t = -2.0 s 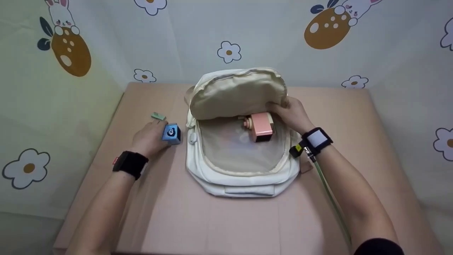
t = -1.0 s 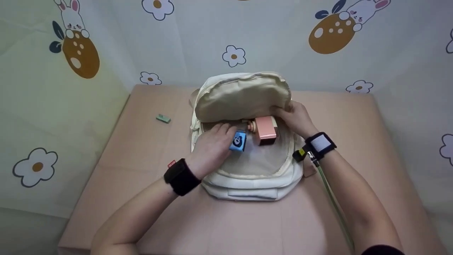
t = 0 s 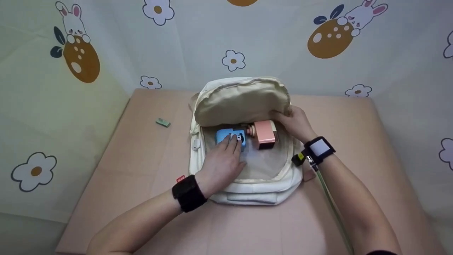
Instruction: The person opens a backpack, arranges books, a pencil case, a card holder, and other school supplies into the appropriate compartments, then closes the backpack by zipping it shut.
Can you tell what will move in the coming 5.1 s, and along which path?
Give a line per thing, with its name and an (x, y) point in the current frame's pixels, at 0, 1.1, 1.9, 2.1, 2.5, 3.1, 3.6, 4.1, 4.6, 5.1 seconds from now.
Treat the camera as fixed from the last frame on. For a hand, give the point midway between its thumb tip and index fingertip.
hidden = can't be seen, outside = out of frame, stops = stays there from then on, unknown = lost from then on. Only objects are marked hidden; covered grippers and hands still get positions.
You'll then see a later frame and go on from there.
left hand: (240, 151) (217, 106) (229, 164) (229, 173) (228, 180) (231, 181) (231, 181) (210, 147) (198, 126) (196, 127)
right hand: (270, 115) (270, 110) (283, 146) (283, 155) (276, 170) (269, 175) (265, 172) (226, 181) (217, 178) (216, 179)

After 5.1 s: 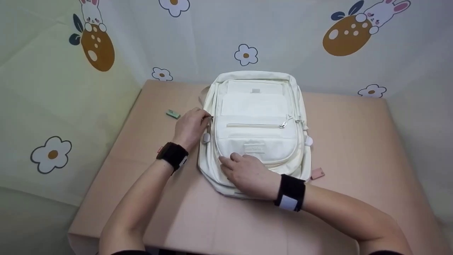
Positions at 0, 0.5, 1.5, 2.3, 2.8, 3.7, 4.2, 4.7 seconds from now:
left hand: (207, 120) (205, 124) (205, 133) (205, 135) (206, 148) (206, 150) (206, 154) (207, 161)
right hand: (225, 172) (225, 175) (233, 178) (238, 175) (238, 176) (260, 182) stops

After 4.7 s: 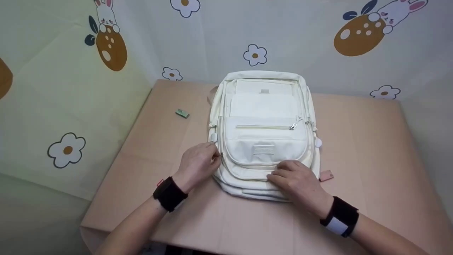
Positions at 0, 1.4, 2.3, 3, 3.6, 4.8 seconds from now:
left hand: (215, 160) (217, 167) (230, 184) (232, 182) (237, 185) (237, 173)
right hand: (269, 180) (282, 179) (281, 180) (299, 175) stops

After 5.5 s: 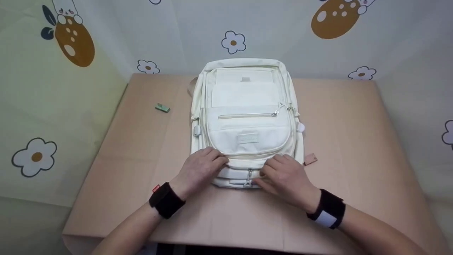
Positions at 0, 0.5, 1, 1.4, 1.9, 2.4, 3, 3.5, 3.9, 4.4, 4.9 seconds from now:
left hand: (222, 163) (223, 164) (222, 163) (221, 165) (239, 168) (254, 168) (252, 167) (249, 167) (264, 165) (286, 156) (284, 154)
right hand: (257, 178) (252, 173) (268, 171) (287, 167) (287, 165) (286, 165) (292, 159) (297, 145) stops

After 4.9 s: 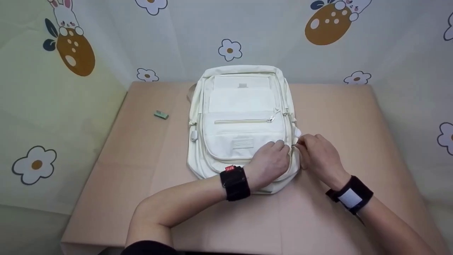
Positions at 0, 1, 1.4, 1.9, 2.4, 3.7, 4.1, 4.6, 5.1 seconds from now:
left hand: (281, 159) (279, 161) (279, 161) (279, 162) (279, 162) (269, 145) stops
right hand: (295, 147) (290, 126) (290, 126) (291, 116) (289, 111) (283, 118) (286, 118) (288, 133) (288, 141)

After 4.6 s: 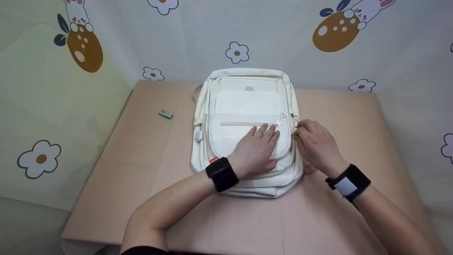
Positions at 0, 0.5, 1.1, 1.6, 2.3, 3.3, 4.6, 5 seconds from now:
left hand: (274, 148) (272, 150) (252, 153) (253, 153) (252, 153) (231, 155) (223, 155) (215, 153)
right hand: (294, 137) (293, 145) (293, 149) (292, 156) (284, 168) (285, 170) (263, 173) (264, 174)

